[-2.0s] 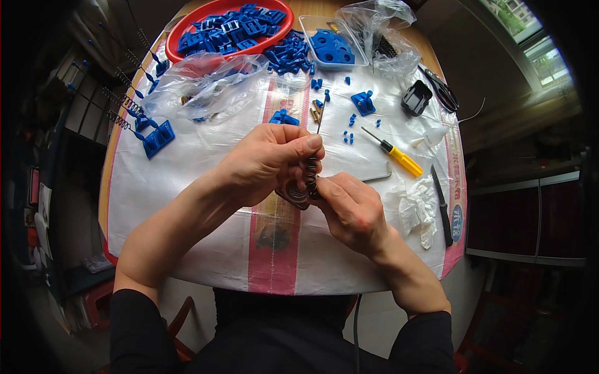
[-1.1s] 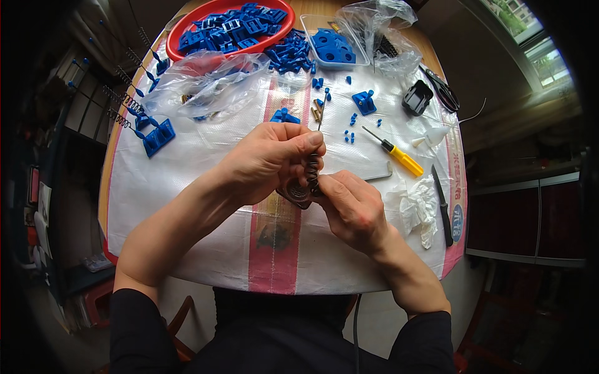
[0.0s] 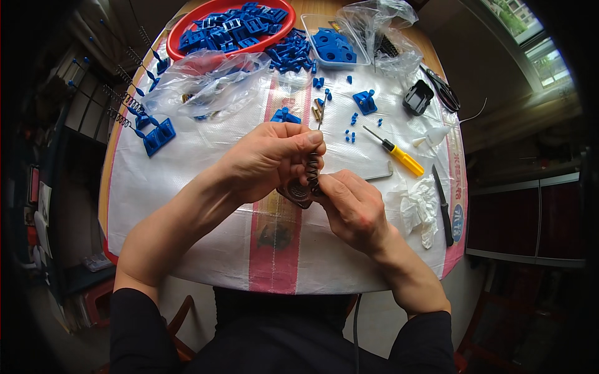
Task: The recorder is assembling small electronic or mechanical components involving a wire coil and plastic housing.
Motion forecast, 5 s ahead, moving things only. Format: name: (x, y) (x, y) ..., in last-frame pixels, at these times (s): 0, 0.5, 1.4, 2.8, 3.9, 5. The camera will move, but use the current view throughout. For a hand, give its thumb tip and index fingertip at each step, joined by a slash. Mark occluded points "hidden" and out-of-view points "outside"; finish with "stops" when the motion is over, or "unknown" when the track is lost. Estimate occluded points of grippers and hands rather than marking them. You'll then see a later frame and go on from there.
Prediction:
black coiled wire with blue tip: (313, 165) (315, 160) (317, 154) (306, 155) (361, 137) (370, 88)
blue plastic square base: (285, 116) (285, 116) (285, 116) (285, 116) (285, 116) (297, 140)
left hand: (316, 134)/(317, 148) (318, 128)/(320, 145) (310, 117)/(323, 129) (300, 101)/(308, 126) (262, 99)/(279, 74) (300, 138)/(301, 130)
right hand: (323, 196)/(319, 181) (316, 196)/(316, 179) (329, 175)/(307, 182) (317, 192)/(304, 196) (358, 164)/(341, 159) (344, 118)/(343, 102)

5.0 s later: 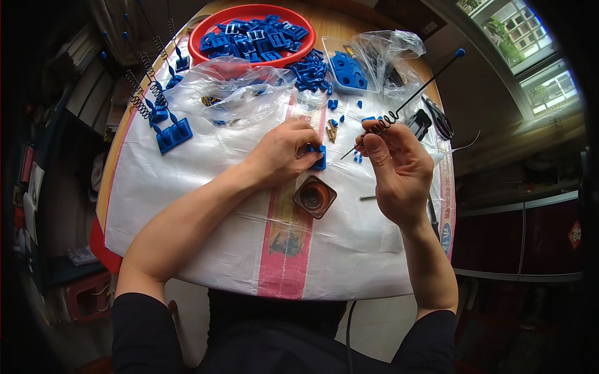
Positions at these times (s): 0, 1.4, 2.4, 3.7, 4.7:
black coiled wire with blue tip: (389, 119) (351, 119) (341, 124) (326, 117) (317, 105)
right hand: (365, 142)/(364, 128) (335, 138)/(338, 127) (333, 145)/(335, 128) (408, 129)/(411, 117) (413, 128)/(414, 115)

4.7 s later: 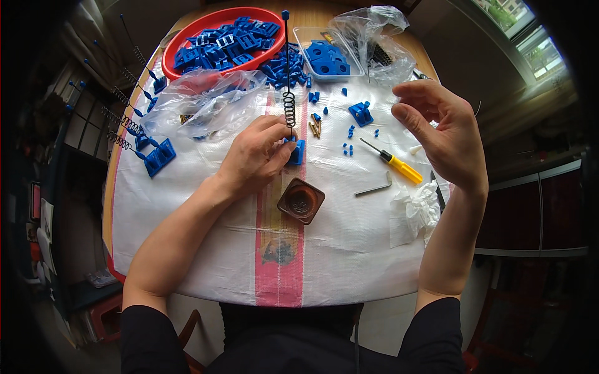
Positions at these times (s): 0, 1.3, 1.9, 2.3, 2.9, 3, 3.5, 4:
black coiled wire with blue tip: (289, 103) (274, 99) (338, 117) (332, 107) (336, 107) stops
blue plastic square base: (295, 151) (292, 148) (328, 153) (321, 152) (319, 148) stops
left hand: (291, 147)/(291, 137) (287, 144)/(291, 134) (324, 148)/(334, 142) (316, 151)/(326, 135) (319, 148)/(323, 134) (320, 149)/(324, 134) (286, 123)/(299, 100) (297, 127)/(318, 105)
right hand: (395, 110)/(396, 94) (396, 110)/(398, 94) (416, 107)/(417, 89) (411, 108)/(412, 92) (404, 110)/(405, 93) (403, 110)/(405, 93) (399, 109)/(401, 107) (388, 109)/(385, 103)

